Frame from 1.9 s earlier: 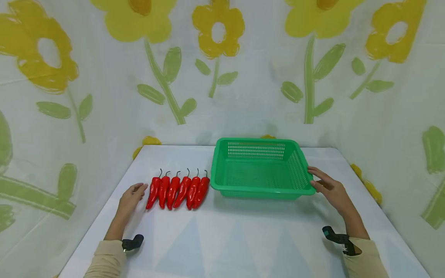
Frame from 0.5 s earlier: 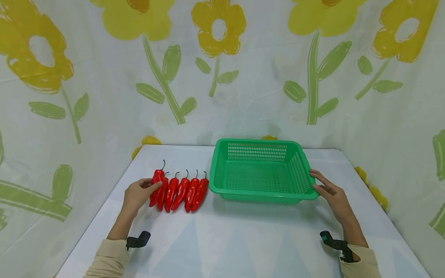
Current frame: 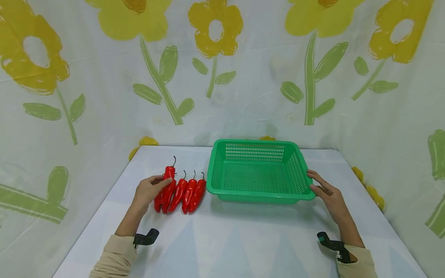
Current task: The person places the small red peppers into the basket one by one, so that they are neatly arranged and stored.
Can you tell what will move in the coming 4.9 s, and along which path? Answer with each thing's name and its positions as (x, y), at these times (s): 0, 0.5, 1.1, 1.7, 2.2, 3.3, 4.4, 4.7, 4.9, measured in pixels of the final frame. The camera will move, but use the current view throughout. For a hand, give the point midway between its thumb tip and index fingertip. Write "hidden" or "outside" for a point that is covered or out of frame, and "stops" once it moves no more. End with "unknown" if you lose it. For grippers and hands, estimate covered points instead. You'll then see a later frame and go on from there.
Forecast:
red pepper: (168, 184) (176, 180) (192, 173) (211, 168) (223, 164) (249, 160) (275, 162) (275, 167) (277, 170)
left hand: (164, 179) (173, 176) (188, 169) (208, 163) (220, 158) (247, 155) (274, 158) (275, 162) (276, 166)

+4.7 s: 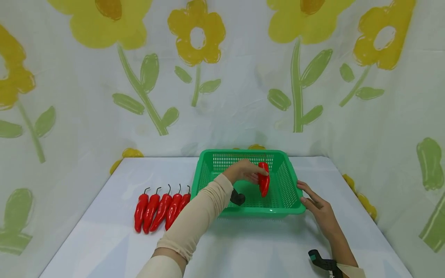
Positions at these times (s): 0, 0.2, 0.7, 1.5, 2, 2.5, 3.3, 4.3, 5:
red pepper: (264, 179) (266, 182) (268, 187) (276, 189) stops
left hand: (263, 174) (265, 178) (269, 183) (273, 182) (264, 175) (249, 174) (217, 175) (185, 176) (164, 181)

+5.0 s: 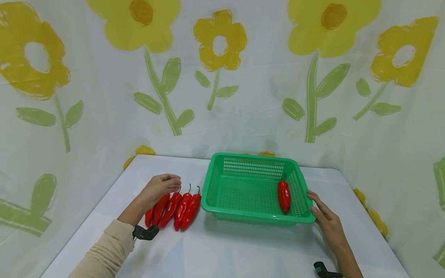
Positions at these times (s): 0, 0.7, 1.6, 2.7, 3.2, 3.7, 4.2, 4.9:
red pepper: (149, 214) (149, 214) (149, 214) (151, 204) (158, 201) (166, 194) (179, 189) (196, 182)
left hand: (177, 180) (159, 188) (143, 199) (147, 201) (156, 196) (164, 190) (175, 185) (193, 178)

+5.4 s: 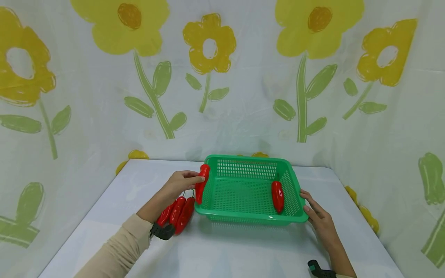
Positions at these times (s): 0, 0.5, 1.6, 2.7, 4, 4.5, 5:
red pepper: (202, 182) (210, 181) (230, 181) (248, 185) (263, 192) (267, 195) (270, 196)
left hand: (199, 178) (208, 176) (229, 176) (248, 181) (262, 188) (266, 190) (266, 190)

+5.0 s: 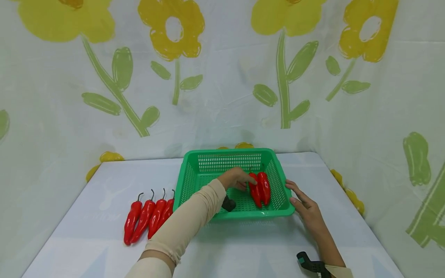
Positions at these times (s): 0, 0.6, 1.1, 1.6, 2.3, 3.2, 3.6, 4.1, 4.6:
red pepper: (133, 221) (133, 221) (133, 221) (133, 221) (133, 221) (133, 221) (133, 221) (133, 221) (124, 226)
left hand: (251, 183) (246, 170) (228, 173) (209, 172) (181, 174) (146, 192) (137, 197) (127, 206) (128, 213)

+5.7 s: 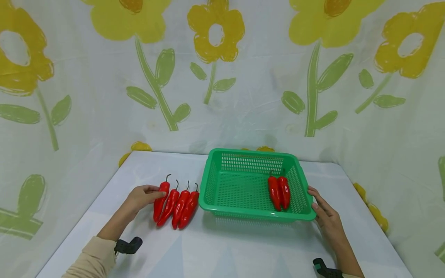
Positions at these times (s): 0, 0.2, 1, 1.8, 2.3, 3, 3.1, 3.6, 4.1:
red pepper: (161, 201) (164, 198) (179, 188) (201, 180) (210, 179) (224, 177) (226, 177) (236, 181) (245, 183)
left hand: (159, 194) (161, 192) (177, 182) (199, 175) (208, 171) (221, 169) (223, 169) (234, 173) (243, 175)

